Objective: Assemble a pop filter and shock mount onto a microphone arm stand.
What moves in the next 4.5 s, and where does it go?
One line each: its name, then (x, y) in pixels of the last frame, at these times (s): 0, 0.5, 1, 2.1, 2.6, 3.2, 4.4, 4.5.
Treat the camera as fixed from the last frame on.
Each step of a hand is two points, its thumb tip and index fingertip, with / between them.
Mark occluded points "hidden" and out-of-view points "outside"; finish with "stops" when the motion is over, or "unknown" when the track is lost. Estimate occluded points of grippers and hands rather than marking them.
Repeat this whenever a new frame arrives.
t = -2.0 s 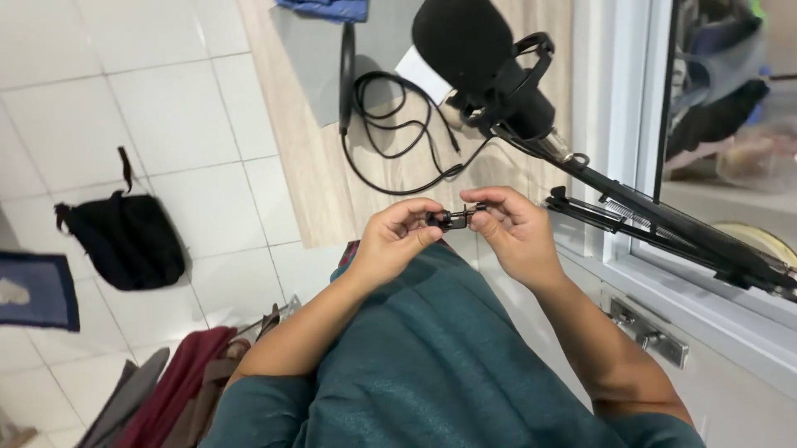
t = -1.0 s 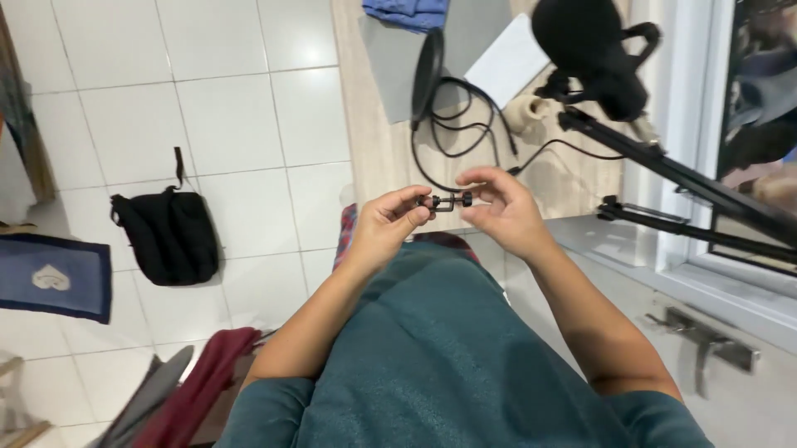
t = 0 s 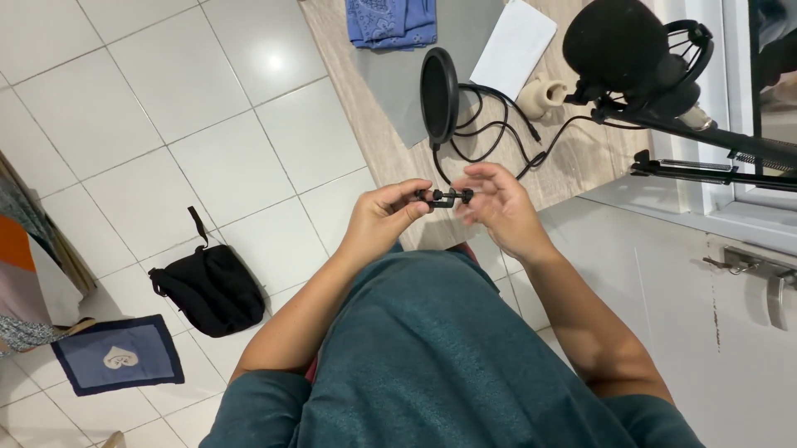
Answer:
small black screw clamp: (443, 199) (448, 193) (444, 207) (475, 229) (505, 220) (501, 213) (513, 204) (518, 200)
round black pop filter with gooseneck: (438, 95) (438, 95) (438, 95) (438, 95) (438, 95) (394, 87) (389, 98) (392, 96)
black microphone cable: (491, 128) (491, 128) (491, 128) (491, 128) (491, 128) (491, 128) (501, 131) (512, 134)
left hand: (426, 206)/(430, 185) (423, 189)/(433, 182) (423, 200)/(432, 200) (459, 224)/(467, 221) (489, 216)/(496, 210) (484, 182)/(480, 165) (486, 198)/(487, 187) (482, 200)/(483, 192)
right hand: (474, 201)/(468, 175) (470, 199)/(473, 201) (469, 197)/(462, 200) (496, 231)/(488, 218) (521, 224)/(511, 210) (517, 213)/(509, 203) (520, 186)/(511, 176) (532, 182)/(527, 158)

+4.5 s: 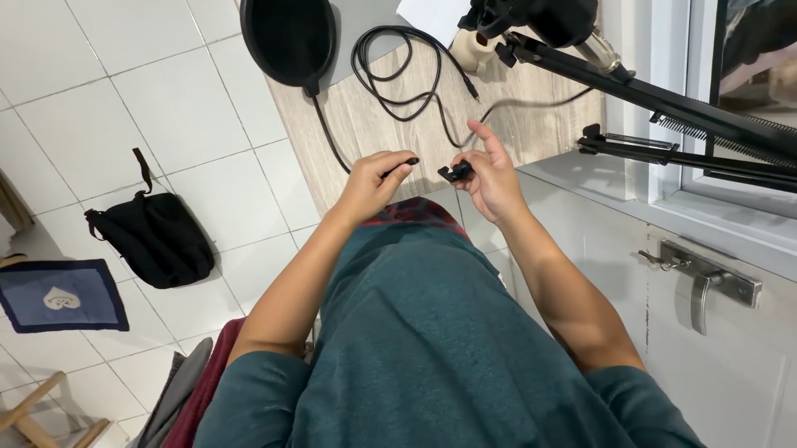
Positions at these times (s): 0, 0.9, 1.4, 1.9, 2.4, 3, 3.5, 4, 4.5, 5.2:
small black screw clamp: (456, 172) (427, 164) (426, 177) (418, 183) (421, 185) (426, 181) (428, 187) (426, 186) (423, 183) (432, 184)
round black pop filter with gooseneck: (288, 31) (294, 44) (303, 41) (328, 27) (319, 23) (303, 27) (313, 26) (324, 28) stops
left hand: (412, 167)/(415, 158) (406, 176)/(405, 165) (408, 185)/(410, 173) (404, 189)/(406, 176) (404, 190)/(407, 178) (404, 190)/(406, 181) (406, 189)/(408, 178) (408, 189)/(410, 177) (408, 191)/(411, 179) (414, 191)/(417, 181)
right hand: (472, 153)/(469, 126) (441, 175)/(434, 154) (426, 191)/(430, 167) (438, 186)/(418, 171) (426, 194)/(421, 174) (439, 177)/(437, 165) (446, 184)/(448, 201) (442, 196)/(433, 169) (430, 194)/(431, 176) (454, 184)/(437, 159)

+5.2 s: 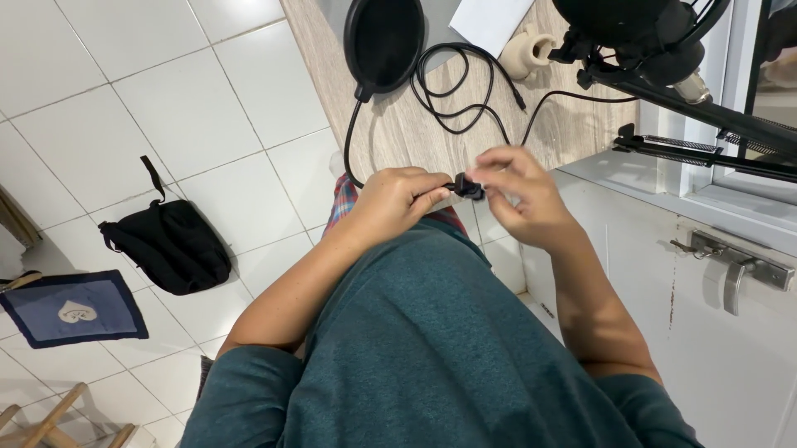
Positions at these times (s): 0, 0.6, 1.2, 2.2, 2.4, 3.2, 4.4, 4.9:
small black screw clamp: (467, 187) (466, 186) (466, 189) (460, 167) (461, 164) (457, 170) (500, 155) (481, 172)
round black pop filter with gooseneck: (384, 37) (387, 34) (390, 33) (384, 43) (385, 46) (374, 50) outside outside
left hand: (450, 195)/(451, 184) (446, 193)/(448, 182) (449, 199)/(450, 188) (442, 177)/(443, 166) (445, 174)/(440, 166) (448, 185)/(441, 183) (282, 109)/(289, 89) (376, 222)/(364, 158)
right hand: (489, 186)/(473, 162) (490, 182)/(482, 163) (479, 190)/(477, 144) (456, 181)/(462, 142) (457, 176)/(465, 137) (455, 181)/(458, 150) (509, 166)/(490, 157) (491, 171)/(471, 173)

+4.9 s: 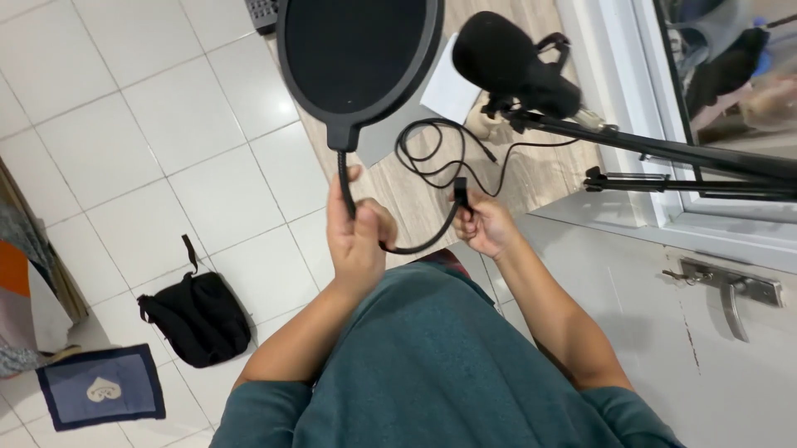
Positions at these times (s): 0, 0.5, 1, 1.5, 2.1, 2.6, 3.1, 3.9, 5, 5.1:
small black screw clamp: (462, 194) (489, 199) (550, 196) (582, 185) (644, 169) (682, 179) (670, 193) (641, 176) (619, 175) (617, 175)
round black pop filter with gooseneck: (359, 44) (365, 50) (339, 35) outside outside outside (443, 73) (450, 70) (454, 58) (454, 57)
left hand: (357, 207)/(348, 166) (509, 247)/(504, 223) (581, 181)/(569, 160) (582, 103)/(575, 84) (637, 63)/(646, 45) (409, 80)/outside (453, 125)/(444, 69) (446, 108)/(434, 77) (465, 94)/(448, 68) (465, 94)/(449, 68)
right hand: (470, 192)/(454, 197) (506, 207)/(489, 193) (543, 195)/(533, 190) (582, 185)/(578, 178) (635, 156)/(638, 153) (671, 168)/(666, 170) (664, 184)/(657, 185) (633, 180)/(644, 156) (612, 191)/(629, 177) (611, 191)/(628, 176)

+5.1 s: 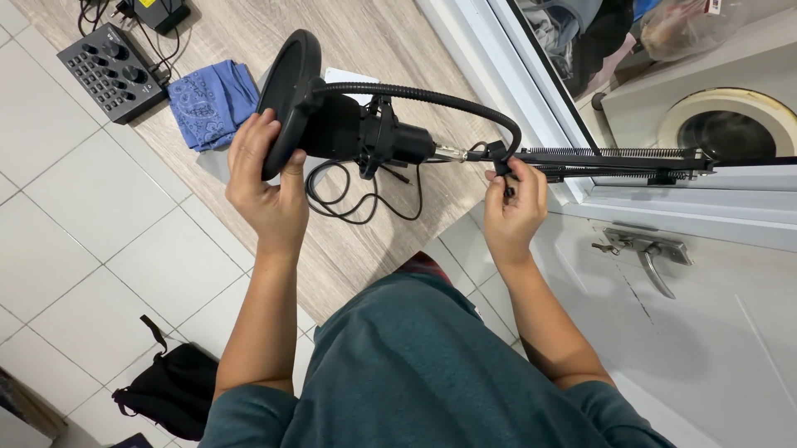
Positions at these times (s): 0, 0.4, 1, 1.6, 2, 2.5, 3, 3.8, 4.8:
small black screw clamp: (501, 162) (501, 167) (496, 169) (490, 163) (493, 162) (493, 158) (494, 160) (472, 216) (476, 218)
round black pop filter with gooseneck: (288, 105) (284, 110) (274, 102) (271, 89) (318, 68) (304, 60) (310, 53) (190, 131) (86, 200)
left hand: (307, 143)/(278, 124) (302, 155)/(270, 132) (360, 214)/(361, 211) (481, 176)/(475, 131) (483, 171)/(497, 139) (485, 173)/(495, 137) (457, 193)/(455, 154) (124, 217)/(164, 174) (108, 271)/(127, 228)
right hand: (500, 178)/(509, 161) (494, 178)/(507, 165) (488, 173)/(500, 156) (484, 175)/(515, 156) (484, 172)/(505, 156) (484, 171)/(496, 171) (489, 175)/(499, 179) (470, 239)/(490, 229) (452, 214)/(460, 212)

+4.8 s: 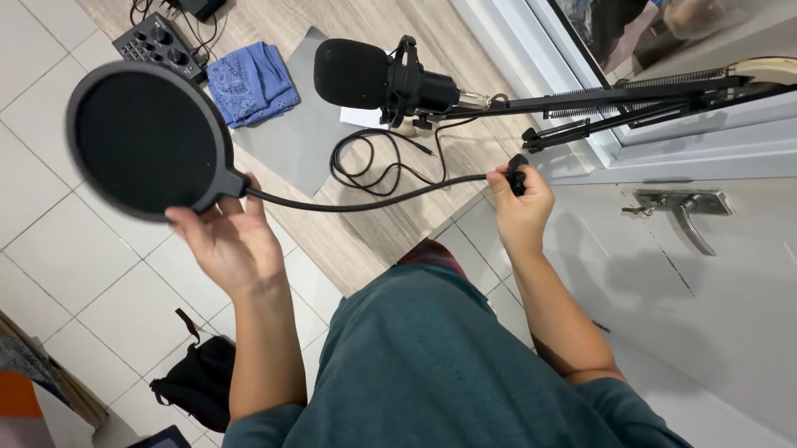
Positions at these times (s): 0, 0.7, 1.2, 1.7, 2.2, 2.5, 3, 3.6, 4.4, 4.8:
small black screw clamp: (516, 175) (498, 190) (491, 209) (488, 207) (504, 182) (527, 127) (567, 47) (509, 93) (488, 72) (492, 92)
round black pop filter with gooseneck: (149, 142) (157, 167) (78, 196) (87, 254) (94, 250) (86, 159) outside outside (150, 72) (163, 91)
left hand: (167, 213)/(182, 178) (246, 235)/(189, 219) (204, 220)/(238, 199) (220, 237)/(250, 201) (223, 203)/(272, 187) (220, 146)/(274, 119) (265, 3)/outside outside (254, 13)/outside (259, 40)/(306, 28)
right hand: (491, 172)/(498, 171) (504, 185)/(485, 176) (494, 221)/(486, 200) (475, 215)/(481, 201) (499, 180)/(510, 164) (535, 127)/(531, 104) (515, 167)/(516, 156) (506, 102)/(494, 98) (492, 65)/(490, 37) (496, 83)/(491, 61)

